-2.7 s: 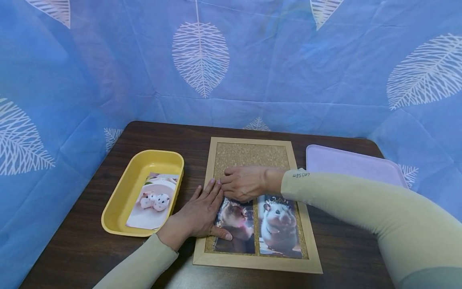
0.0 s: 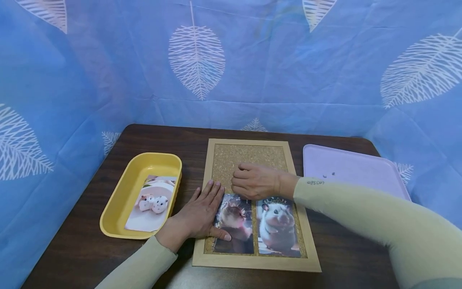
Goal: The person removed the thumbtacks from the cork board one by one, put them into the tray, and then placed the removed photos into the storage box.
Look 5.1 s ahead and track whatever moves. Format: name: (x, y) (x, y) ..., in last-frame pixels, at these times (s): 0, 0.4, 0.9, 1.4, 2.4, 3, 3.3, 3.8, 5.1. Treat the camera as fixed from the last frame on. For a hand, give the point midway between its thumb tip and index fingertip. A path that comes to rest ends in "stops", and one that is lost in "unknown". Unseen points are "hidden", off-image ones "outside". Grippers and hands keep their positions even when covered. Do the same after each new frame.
right hand: (242, 190) (255, 181) (289, 166) (324, 162) (349, 173) (349, 172) (339, 167) (298, 177) (257, 214)

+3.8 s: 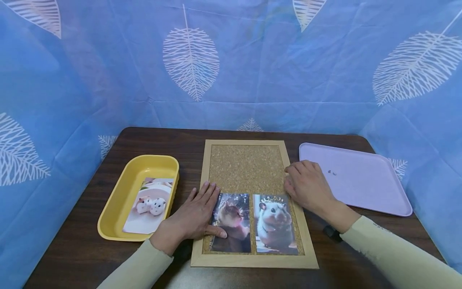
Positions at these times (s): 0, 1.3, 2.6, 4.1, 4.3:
dark hamster photo: (232, 222) (232, 222) (232, 222) (223, 202) (214, 197)
left hand: (229, 209) (220, 173) (228, 199) (215, 181) (204, 175)
right hand: (293, 175) (253, 213) unknown

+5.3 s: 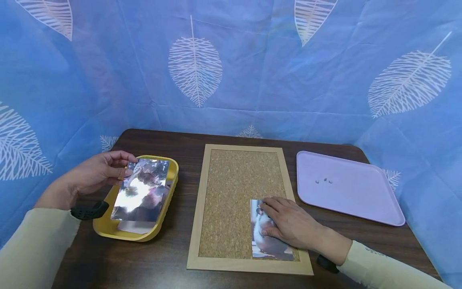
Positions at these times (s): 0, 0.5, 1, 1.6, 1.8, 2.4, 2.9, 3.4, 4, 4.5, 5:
dark hamster photo: (141, 190) (140, 200) (144, 202) (146, 203) (147, 203) (145, 202) (146, 203) (146, 203) (155, 201) stops
left hand: (141, 168) (141, 178) (147, 180) (148, 182) (148, 182) (146, 181) (147, 183) (146, 184) (149, 180) (208, 184) (258, 208)

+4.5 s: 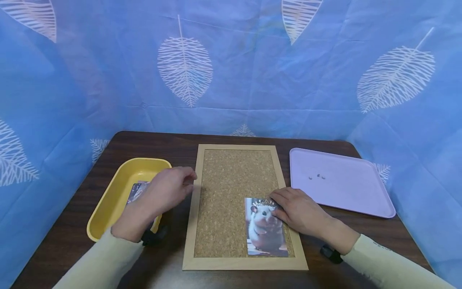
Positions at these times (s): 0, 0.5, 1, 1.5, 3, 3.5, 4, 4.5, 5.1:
left hand: (201, 184) (252, 206) (259, 212) (258, 217) unknown
right hand: (276, 203) (279, 203) (280, 203) (281, 201) (265, 199) stops

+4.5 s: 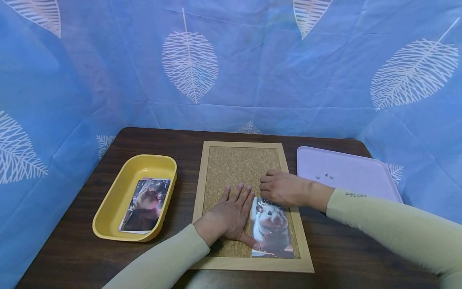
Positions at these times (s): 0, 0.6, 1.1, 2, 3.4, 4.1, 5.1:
right hand: (269, 197) (270, 198) (268, 198) (268, 200) (307, 179) (352, 185) (334, 187)

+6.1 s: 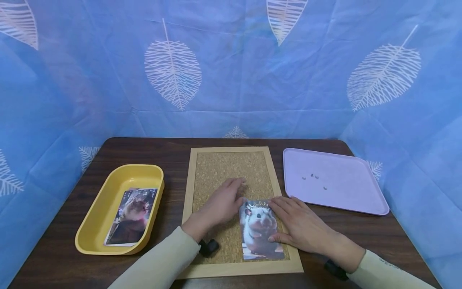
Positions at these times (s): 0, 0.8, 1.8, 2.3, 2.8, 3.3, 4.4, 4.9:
white crowned hamster photo: (261, 230) (261, 230) (261, 230) (259, 225) (241, 206) (214, 189) (120, 197) (124, 211)
left hand: (251, 189) (240, 178) (250, 194) (252, 206) (234, 190) (210, 173) (125, 179) (132, 191)

